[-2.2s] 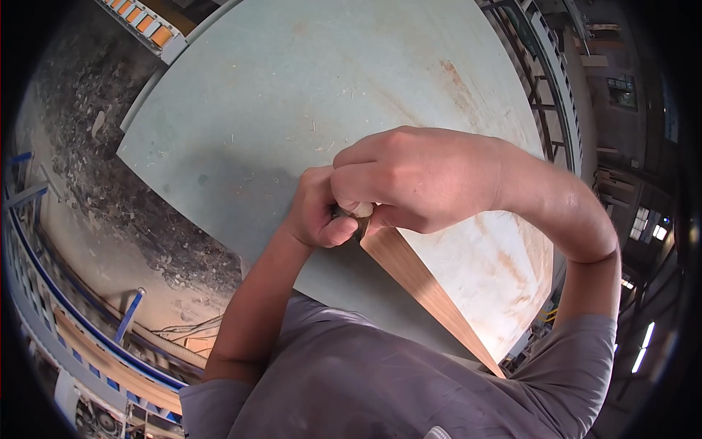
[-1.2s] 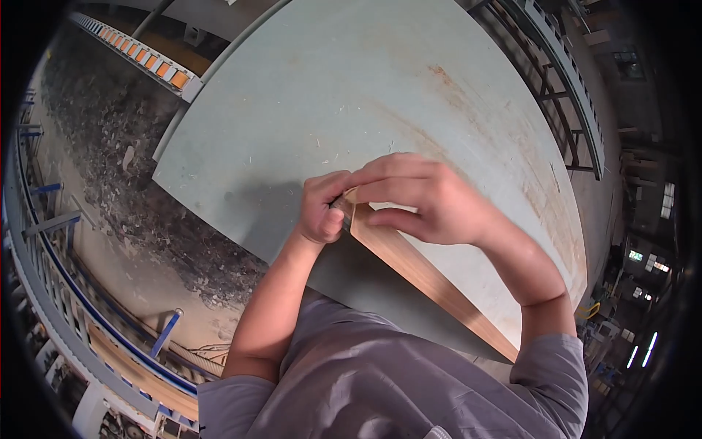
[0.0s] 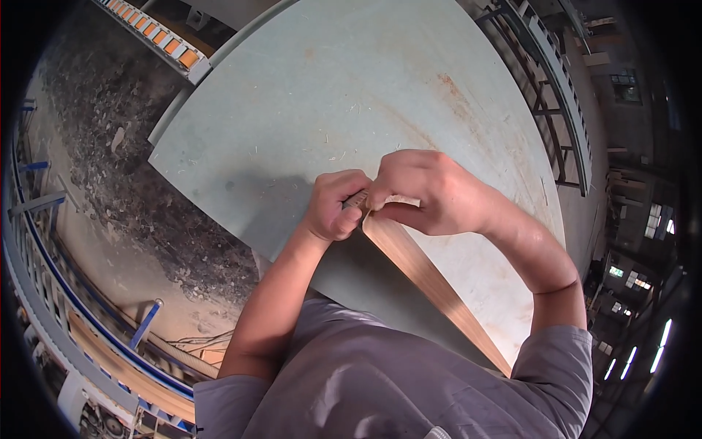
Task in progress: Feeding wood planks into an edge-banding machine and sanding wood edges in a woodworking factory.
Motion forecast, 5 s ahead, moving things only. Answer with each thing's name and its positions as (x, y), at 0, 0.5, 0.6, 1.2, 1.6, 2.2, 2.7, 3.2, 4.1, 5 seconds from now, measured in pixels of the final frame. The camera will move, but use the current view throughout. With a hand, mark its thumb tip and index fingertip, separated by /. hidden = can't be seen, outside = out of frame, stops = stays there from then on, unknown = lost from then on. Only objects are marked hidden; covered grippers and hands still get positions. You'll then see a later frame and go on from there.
long wooden plank: (430, 281) (437, 286) (440, 296) (450, 309) (443, 307) (437, 302) (432, 294) (426, 292) (438, 304) (431, 294)
left hand: (361, 214)/(369, 195) (348, 199)/(359, 183) (349, 189)/(346, 178) (345, 176)/(305, 182) (340, 173)/(304, 180) (343, 191)/(311, 194) (338, 156)/(293, 151) (341, 179)/(314, 174) (357, 175)/(341, 163) (346, 184)/(334, 173)
right hand: (385, 219)/(382, 207) (415, 295)/(448, 245) (426, 304)/(460, 257) (431, 311)/(449, 278) (426, 306)/(438, 288) (432, 302)/(437, 288) (435, 298)/(439, 282) (432, 298)/(435, 281) (435, 302)/(443, 282) (435, 297)/(437, 278)

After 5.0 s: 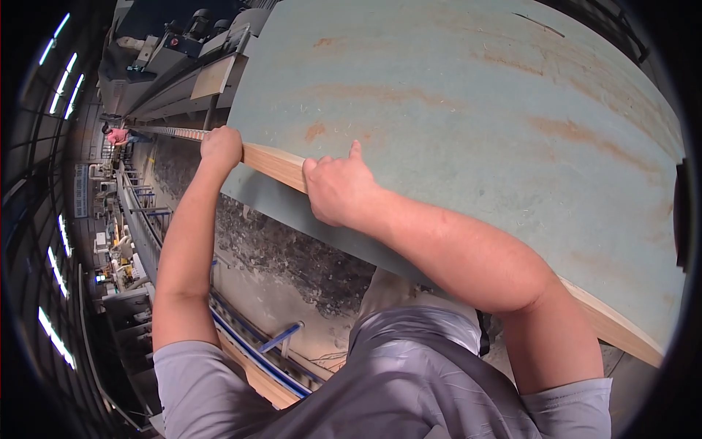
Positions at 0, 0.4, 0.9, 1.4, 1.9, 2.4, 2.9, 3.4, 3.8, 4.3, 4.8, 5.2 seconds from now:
long wooden plank: (417, 214) (404, 208) (343, 182) (308, 181) (305, 172) (338, 185) (344, 189) (327, 179) (315, 179) (351, 174) (383, 189) (370, 202)
wood veneer edge strip: hidden hidden hidden hidden hidden hidden hidden hidden (256, 154) (257, 160) (270, 179) (280, 170)
left hand: (229, 146)/(229, 145) (231, 149)/(228, 147) (241, 153)/(242, 148) (236, 157)/(235, 158) (237, 167)/(245, 151) (259, 144)/(266, 135) (249, 141)/(269, 133) (247, 148)/(262, 137) (248, 148)/(262, 141) (250, 145)/(276, 135) (246, 151)/(271, 139) (255, 128)/(261, 127)
right hand: (326, 191)/(327, 173) (319, 195)/(326, 171) (238, 148)/(236, 134) (234, 153)/(236, 147) (243, 152)/(246, 145) (240, 176)/(244, 158) (251, 167)/(250, 143) (254, 164)/(253, 141) (254, 160)/(251, 141) (266, 162)/(264, 145) (295, 181)/(269, 160) (298, 176)/(258, 170)

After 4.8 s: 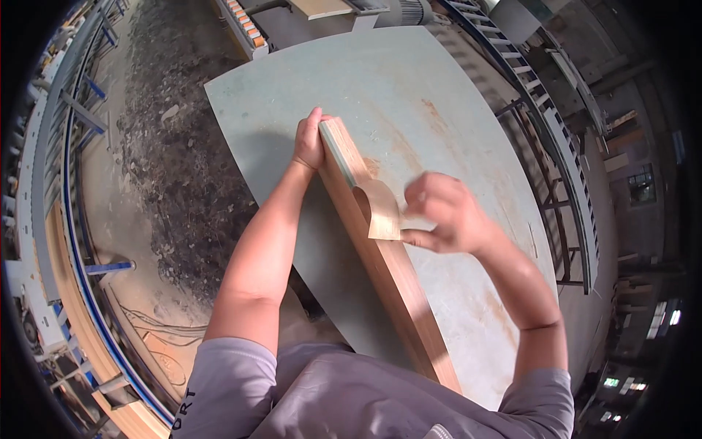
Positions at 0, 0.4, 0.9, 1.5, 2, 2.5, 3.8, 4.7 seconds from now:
long wooden plank: (395, 269) (401, 286) (401, 279) (434, 351) (427, 345) (426, 339) (434, 385) (461, 416)
wood veneer edge strip: (380, 209) (372, 197) (392, 211) (429, 280) (486, 378) (432, 321) (464, 437) (480, 417)
left hand: (311, 108)/(337, 125) (373, 123)/(369, 123) (394, 160)/(389, 155) (383, 161)/(355, 156) (383, 157)/(356, 152) (419, 189)/(409, 179) (419, 237)/(394, 230) (434, 337)/(430, 326)
right hand: (402, 239)/(412, 206) (373, 213)/(359, 174) (363, 211)/(362, 197) (418, 293)/(402, 310) (503, 432)/(482, 420) (415, 316)/(435, 278) (468, 437)/(455, 433) (486, 421)/(468, 419)

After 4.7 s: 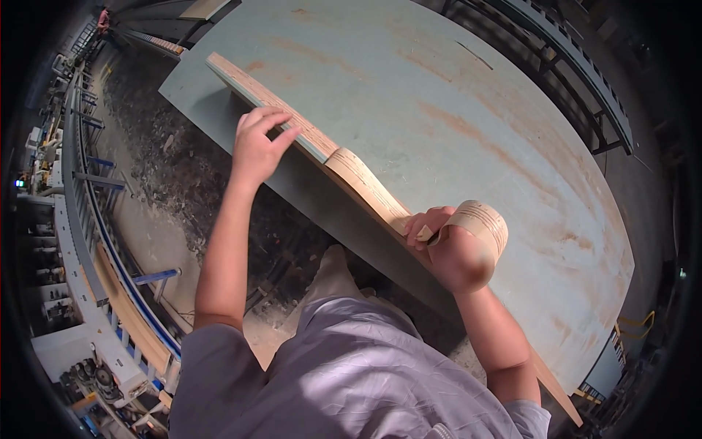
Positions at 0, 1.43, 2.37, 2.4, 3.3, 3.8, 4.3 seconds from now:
long wooden plank: (384, 217) (379, 208) (379, 208) (379, 208) (379, 208) (379, 208) (407, 223)
wood veneer edge strip: (439, 225) (439, 223) (439, 221) (439, 222) (439, 219) (428, 227) (416, 264)
left hand: (293, 124)/(286, 117) (270, 121)/(261, 111) (263, 100)/(251, 103) (264, 100)/(252, 102) (279, 108)/(266, 110) (292, 99)/(282, 98) (356, 109)/(348, 122)
right hand: (446, 224)/(426, 237) (446, 224)/(421, 231) (445, 223)/(419, 230) (444, 222)/(419, 230) (442, 217)/(420, 227) (418, 236)/(414, 241) (411, 249)/(411, 267)

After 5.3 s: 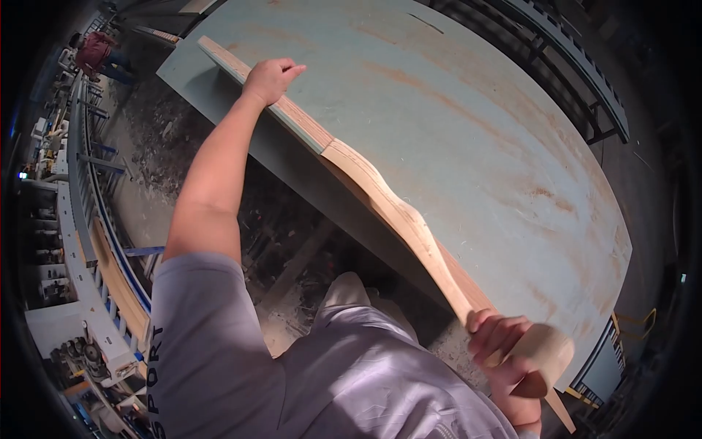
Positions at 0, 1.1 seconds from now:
wood veneer edge strip: (439, 269) (375, 137)
left hand: (301, 70)/(291, 74) (341, 115)/(336, 112)
right hand: (515, 337)/(501, 350) (317, 157)/(327, 119)

